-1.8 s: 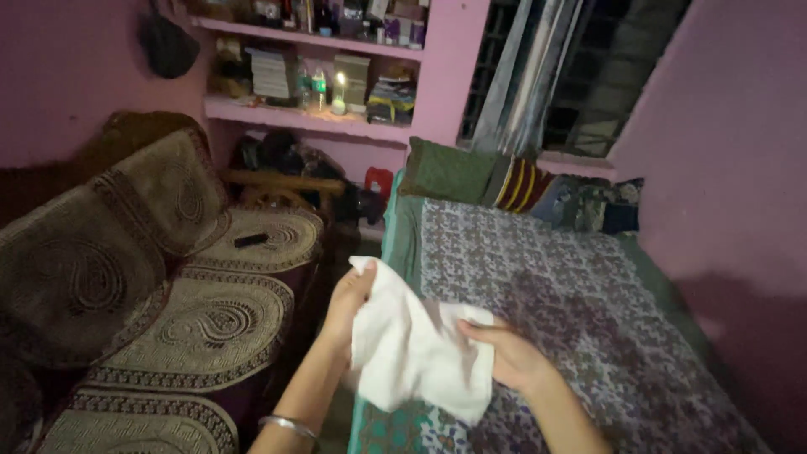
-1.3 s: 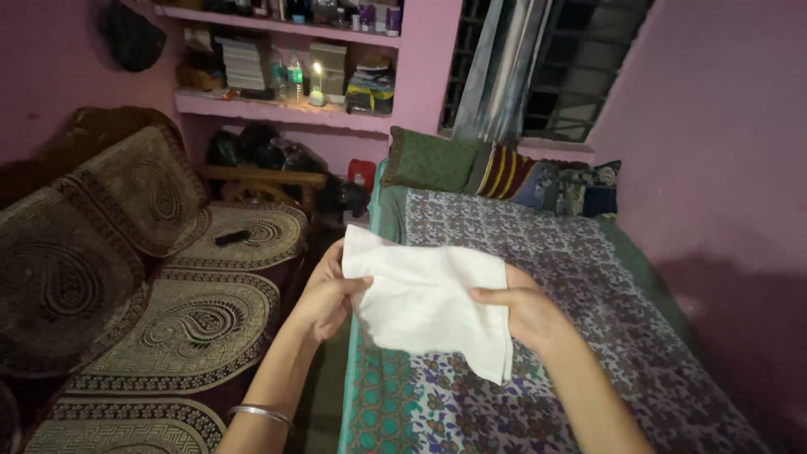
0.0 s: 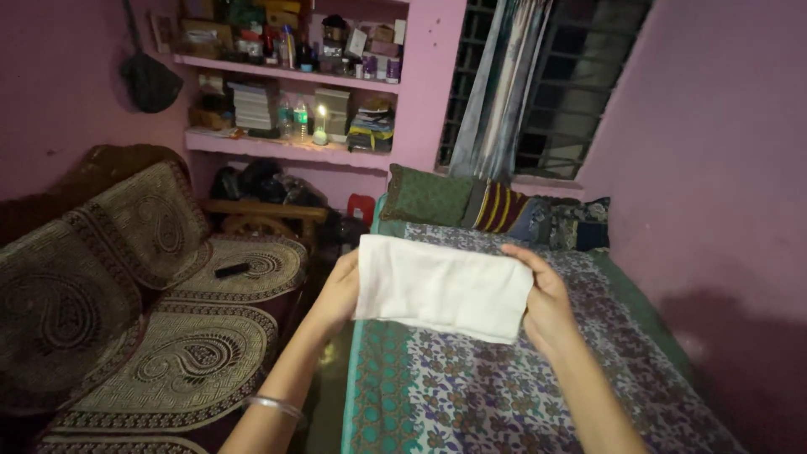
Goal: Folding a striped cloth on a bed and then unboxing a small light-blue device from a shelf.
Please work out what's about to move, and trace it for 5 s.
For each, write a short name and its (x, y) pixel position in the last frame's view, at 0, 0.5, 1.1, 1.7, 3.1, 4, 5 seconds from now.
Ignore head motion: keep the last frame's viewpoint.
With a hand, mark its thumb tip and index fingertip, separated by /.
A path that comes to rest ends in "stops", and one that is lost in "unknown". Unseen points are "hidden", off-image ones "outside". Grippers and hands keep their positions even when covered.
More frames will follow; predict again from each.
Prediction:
white cloth: (441, 289) (447, 305) (416, 307) (431, 284) (435, 263) (430, 271) (419, 290)
left hand: (375, 257)/(384, 234) (387, 276)/(403, 261) (383, 257)/(400, 257) (371, 252)/(386, 249) (367, 234)/(382, 217) (366, 237)/(386, 217) (397, 275)/(419, 262)
right hand: (507, 277)/(504, 251) (521, 287)/(515, 278) (496, 286)/(471, 303) (505, 282)/(492, 274) (521, 268)/(520, 239) (508, 247)/(509, 239) (480, 259)/(478, 250)

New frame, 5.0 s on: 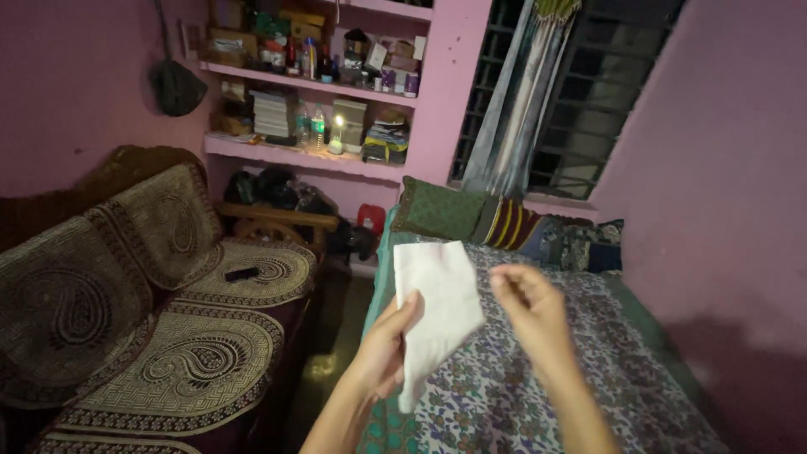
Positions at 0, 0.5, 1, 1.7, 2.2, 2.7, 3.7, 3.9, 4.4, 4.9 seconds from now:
white cloth: (434, 309) (424, 350) (417, 337) (412, 357) (434, 343) (405, 320) (367, 302) (351, 304) (329, 276) (299, 220)
left hand: (413, 294)/(433, 281) (424, 326)/(430, 294) (418, 312)/(425, 294) (412, 305)/(422, 291) (407, 314)/(393, 284) (390, 312)/(381, 257) (340, 280)/(351, 277) (332, 286)/(339, 276) (306, 266)/(295, 225) (284, 218)/(289, 198)
right hand: (495, 281)/(493, 272) (447, 312)/(452, 303) (452, 301)/(452, 304) (439, 327)/(432, 311) (450, 295)/(445, 286) (424, 317)/(431, 275) (389, 279)/(399, 251) (369, 312)/(391, 275) (357, 282)/(357, 267) (319, 233)/(318, 221)

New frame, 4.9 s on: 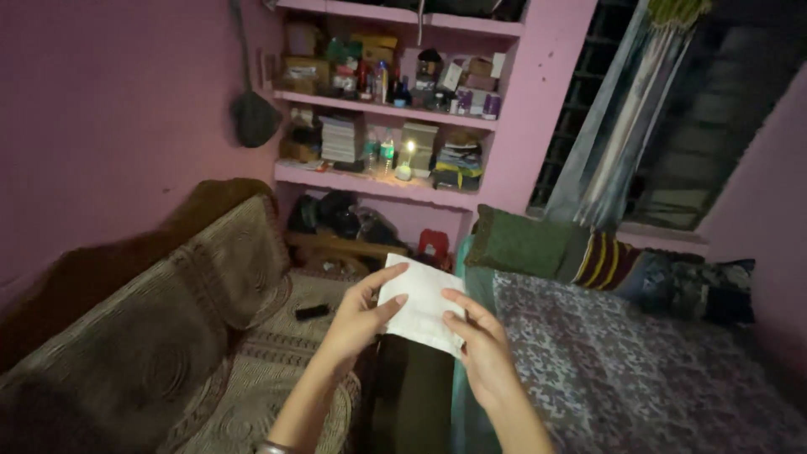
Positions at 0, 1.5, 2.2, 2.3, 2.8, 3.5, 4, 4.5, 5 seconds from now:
white cloth: (422, 303) (443, 170) (434, 174) (431, 182) (426, 205) (423, 197) (431, 169) stops
small light-blue lamp: (403, 172) (403, 172) (403, 172) (403, 172) (403, 172) (403, 172) (415, 171) (418, 147) (408, 129)
left hand: (408, 303)/(410, 272) (433, 176)/(434, 163) (423, 180)/(424, 170) (419, 188)/(420, 180) (419, 211)/(418, 199) (400, 190)/(397, 181) (409, 176)/(401, 160) (422, 162)/(409, 152) (406, 141)/(403, 134)
right hand: (448, 321)/(443, 300) (456, 184)/(453, 178) (442, 183)/(439, 179) (439, 188)/(435, 184) (428, 219)/(430, 212) (421, 202)/(423, 191) (417, 156)/(413, 157) (421, 127)/(420, 123) (417, 129)/(412, 116)

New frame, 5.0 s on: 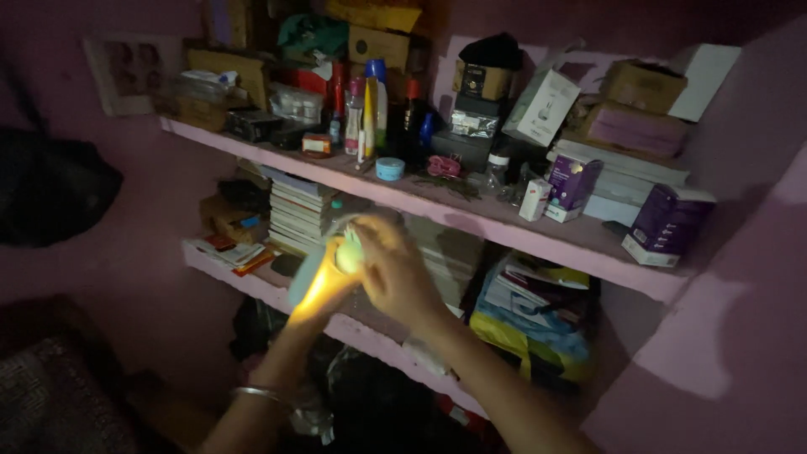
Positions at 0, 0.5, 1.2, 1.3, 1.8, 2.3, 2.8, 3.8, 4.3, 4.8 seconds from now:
small light-blue lamp: (349, 253) (359, 234) (296, 235) (291, 237) (293, 247) (345, 236) (388, 205) (415, 132) (417, 136) (420, 129)
white and pale green carton: (542, 106) (542, 106) (542, 106) (542, 106) (542, 106) (542, 106) (542, 106) (563, 106) (559, 111) (547, 83)
left hand: (365, 265)/(362, 243) (311, 247)/(320, 237) (276, 228)/(267, 219) (270, 227)/(265, 213) (273, 237)/(253, 221) (340, 241)/(313, 208) (405, 227)/(378, 188) (417, 124)/(394, 115) (413, 127)/(398, 124) (393, 116)/(413, 123)
right hand: (357, 275)/(339, 236) (328, 260)/(372, 209) (305, 265)/(332, 208) (310, 264)/(327, 208) (317, 273)/(329, 224) (338, 267)/(369, 208) (383, 238)/(411, 180) (522, 137)/(591, 118) (534, 129)/(597, 123) (536, 125)/(571, 112)

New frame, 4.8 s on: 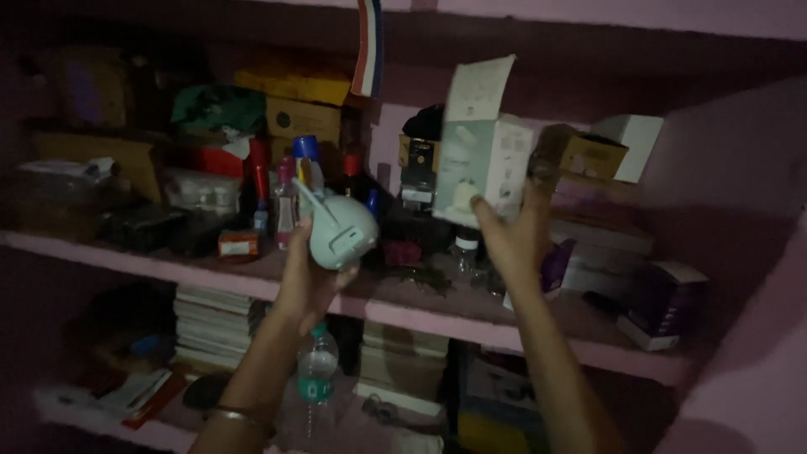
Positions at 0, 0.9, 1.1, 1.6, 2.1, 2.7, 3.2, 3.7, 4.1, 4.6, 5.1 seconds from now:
small light-blue lamp: (342, 232) outside outside outside outside outside outside outside outside outside outside
white and pale green carton: (483, 164) outside hidden hidden hidden hidden hidden hidden hidden hidden hidden
left hand: (304, 221)/(333, 215) outside unknown
right hand: (475, 204)/(509, 186) outside outside outside outside outside outside outside outside outside outside

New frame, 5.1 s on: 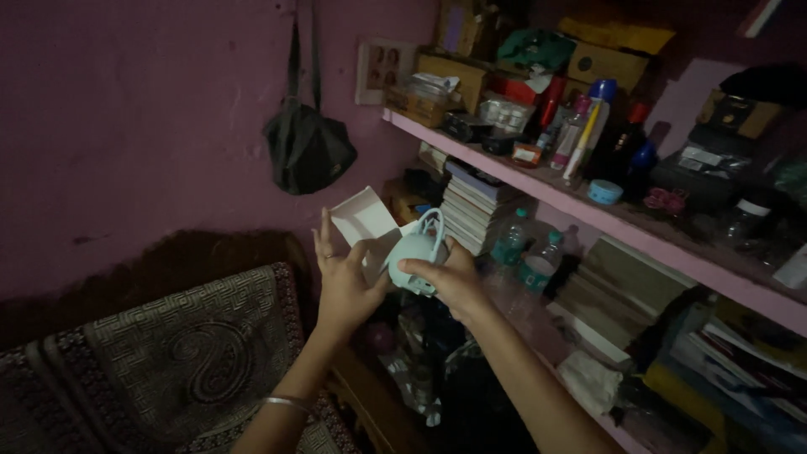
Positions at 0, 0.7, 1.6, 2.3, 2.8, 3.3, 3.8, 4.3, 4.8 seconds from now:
small light-blue lamp: (417, 261) (313, 248) (245, 276) (209, 282) (222, 275) (229, 271) (252, 279) hidden hidden
white and pale green carton: (373, 240) (265, 255) (215, 291) (198, 274) (213, 290) (223, 279) (262, 291) (242, 251) (247, 251)
left hand: (388, 271)/(375, 243) (251, 259)/(241, 244) (195, 278)/(196, 277) (186, 274)/(188, 290) (184, 269)/(196, 280) (201, 261)/(208, 278) (210, 245)/(218, 265) (192, 209)/(232, 218) (203, 206)/(220, 200)
right hand: (405, 261)/(414, 238) (305, 248)/(310, 229) (231, 307)/(241, 246) (183, 308)/(222, 239) (213, 300)/(225, 262) (221, 297)/(226, 282) (271, 308)/(282, 245) (227, 262)/(251, 193) (231, 254)/(259, 201)

